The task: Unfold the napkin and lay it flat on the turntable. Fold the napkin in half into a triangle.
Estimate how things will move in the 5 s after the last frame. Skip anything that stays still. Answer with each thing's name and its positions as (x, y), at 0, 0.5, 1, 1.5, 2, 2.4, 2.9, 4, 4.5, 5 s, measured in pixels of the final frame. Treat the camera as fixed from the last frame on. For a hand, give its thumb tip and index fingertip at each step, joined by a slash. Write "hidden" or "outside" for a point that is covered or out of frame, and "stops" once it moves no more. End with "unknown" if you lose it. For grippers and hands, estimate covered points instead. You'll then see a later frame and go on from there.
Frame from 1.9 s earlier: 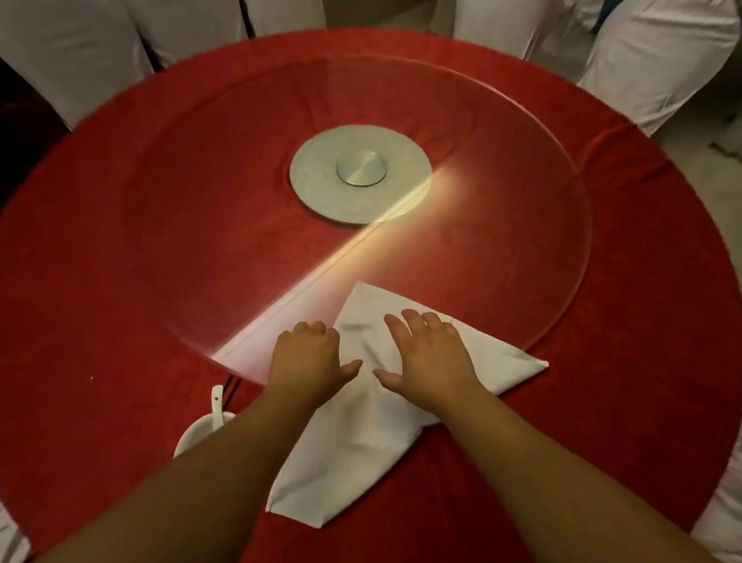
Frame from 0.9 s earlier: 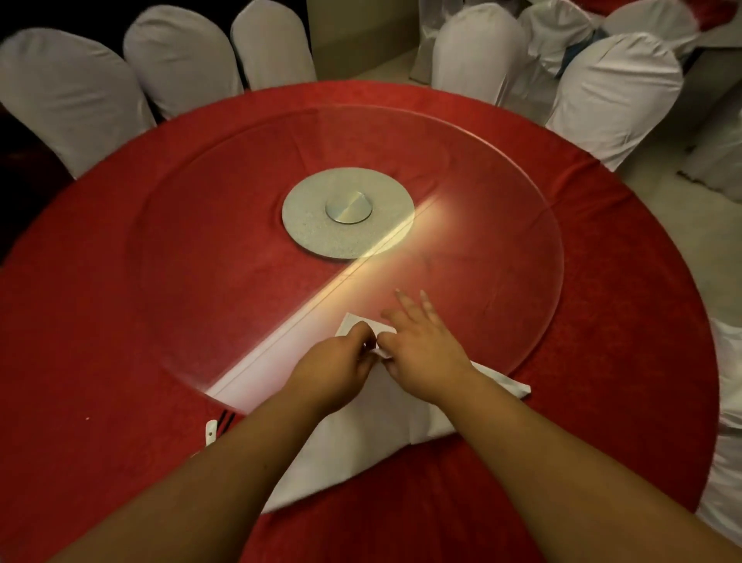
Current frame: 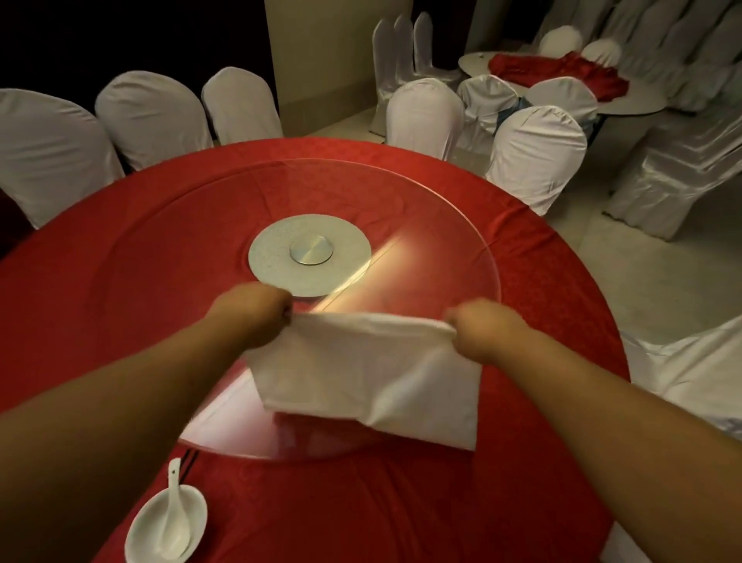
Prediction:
white cloth napkin: (369, 371) (375, 197) (372, 330) (369, 364) (363, 366) (365, 365) (366, 362) (370, 347) (393, 337) (403, 341)
left hand: (287, 314)/(286, 318) (256, 148)/(249, 143) (298, 388)/(295, 390) (282, 443)/(291, 437) (286, 454)/(288, 436) (288, 458)/(286, 433) (280, 441)/(278, 436) (309, 387)/(298, 359) (352, 362)/(343, 334) (360, 358)/(354, 329)
right hand: (463, 335)/(453, 328) (501, 160)/(510, 157) (471, 373)/(465, 364) (458, 429)/(451, 427) (468, 435)/(461, 434) (438, 457)/(448, 447) (413, 440)/(415, 433) (365, 336)/(370, 348) (430, 301)/(433, 309) (440, 297)/(446, 302)

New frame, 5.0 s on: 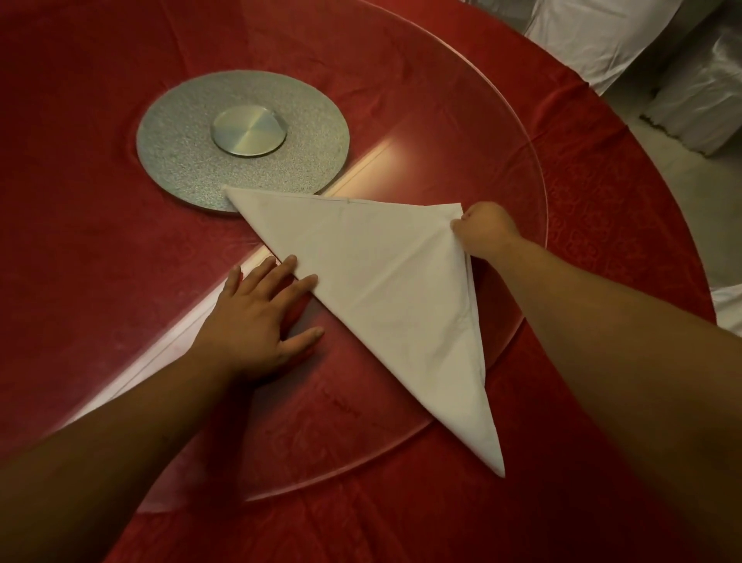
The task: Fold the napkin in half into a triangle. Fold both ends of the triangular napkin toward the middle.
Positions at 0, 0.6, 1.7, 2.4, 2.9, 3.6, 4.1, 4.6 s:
white cloth napkin: (394, 290) (400, 284) (384, 266) (291, 296) (285, 300) (244, 304) (214, 319) (215, 317)
left hand: (319, 326)/(312, 272) (328, 329)/(320, 272) (211, 256)/(206, 255) (118, 362)/(100, 377) (67, 356)/(43, 367) (59, 378)/(47, 377) (70, 390)/(56, 390) (64, 396)/(68, 391)
right hand: (458, 220)/(465, 229) (470, 216)/(492, 209) (393, 329)/(389, 322) (474, 335)/(461, 298) (474, 333)/(507, 334) (268, 334)/(266, 327) (80, 383)/(85, 377) (84, 402)/(101, 392)

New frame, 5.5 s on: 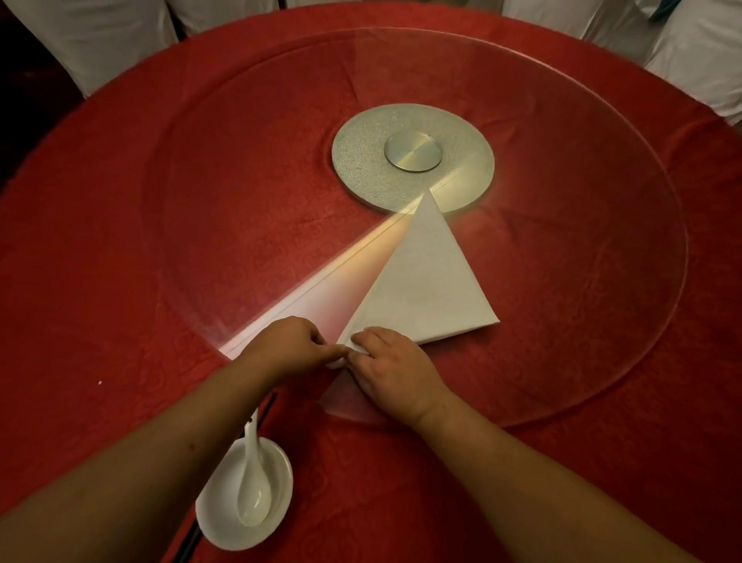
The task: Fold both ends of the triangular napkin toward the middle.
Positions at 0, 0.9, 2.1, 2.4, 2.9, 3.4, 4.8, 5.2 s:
white cloth napkin: (421, 290) (425, 317) (417, 278) (415, 281) (410, 296) (403, 302) (413, 302) (413, 302)
left hand: (348, 349)/(324, 363) (368, 326)/(377, 304) (377, 307)/(382, 292) (375, 304)/(380, 290) (336, 276)/(328, 253) (344, 288)/(334, 261) (355, 293)/(341, 266) (355, 294)/(341, 267)
right hand: (354, 364)/(352, 350) (399, 400)/(388, 386) (391, 218)/(398, 222) (393, 222)/(409, 221) (348, 274)/(356, 270) (395, 273)/(407, 242) (451, 300)/(461, 264) (467, 277)/(484, 268)

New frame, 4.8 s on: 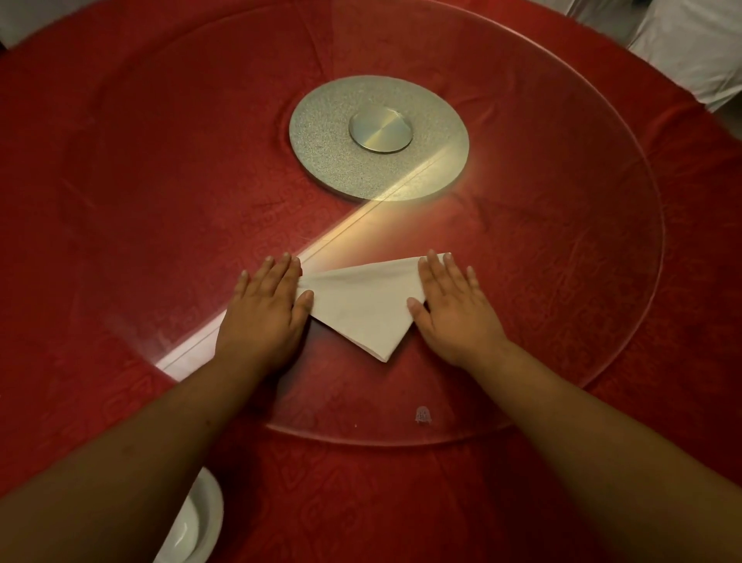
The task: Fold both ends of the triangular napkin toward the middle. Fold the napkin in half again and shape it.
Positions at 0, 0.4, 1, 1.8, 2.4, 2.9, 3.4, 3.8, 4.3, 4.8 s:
white cloth napkin: (373, 300) (373, 300) (378, 306) (392, 335) (394, 298) (388, 294) (381, 302) (359, 324) (370, 325) (381, 333)
left hand: (305, 290)/(292, 258) (306, 291)/(292, 259) (310, 329)/(300, 334) (343, 346)/(362, 323) (359, 315)/(353, 317) (362, 306)/(352, 311) (351, 296)/(346, 271) (339, 308)/(335, 274) (341, 312)/(332, 276) (350, 335)/(327, 318)
right hand: (414, 298)/(427, 257) (432, 272)/(451, 262) (354, 329)/(365, 296) (384, 394)/(376, 372) (385, 264)/(396, 274) (386, 259)/(401, 262) (376, 271)/(392, 266) (372, 297)/(387, 263) (340, 360)/(348, 311) (418, 305)/(432, 304)

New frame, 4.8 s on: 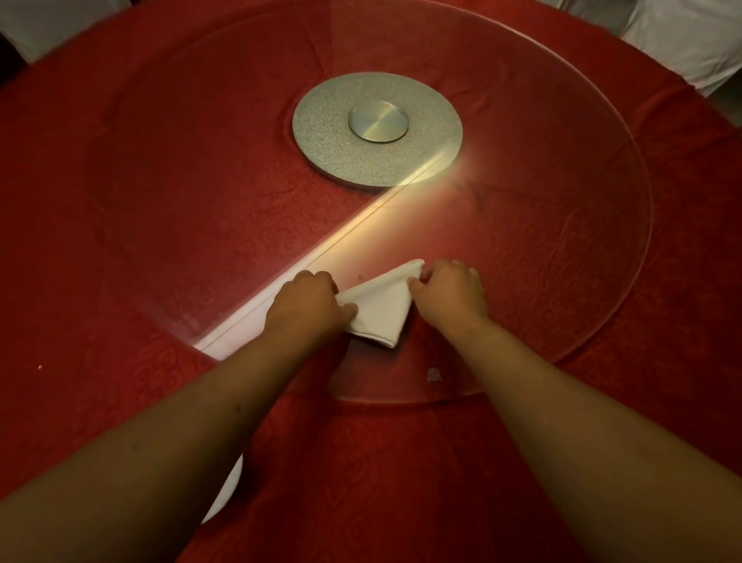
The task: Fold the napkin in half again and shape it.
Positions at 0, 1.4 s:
white cloth napkin: (381, 306) (325, 489)
left hand: (353, 306)/(331, 293) (294, 543)/(277, 559)
right hand: (414, 278)/(428, 279) (313, 418)/(336, 416)

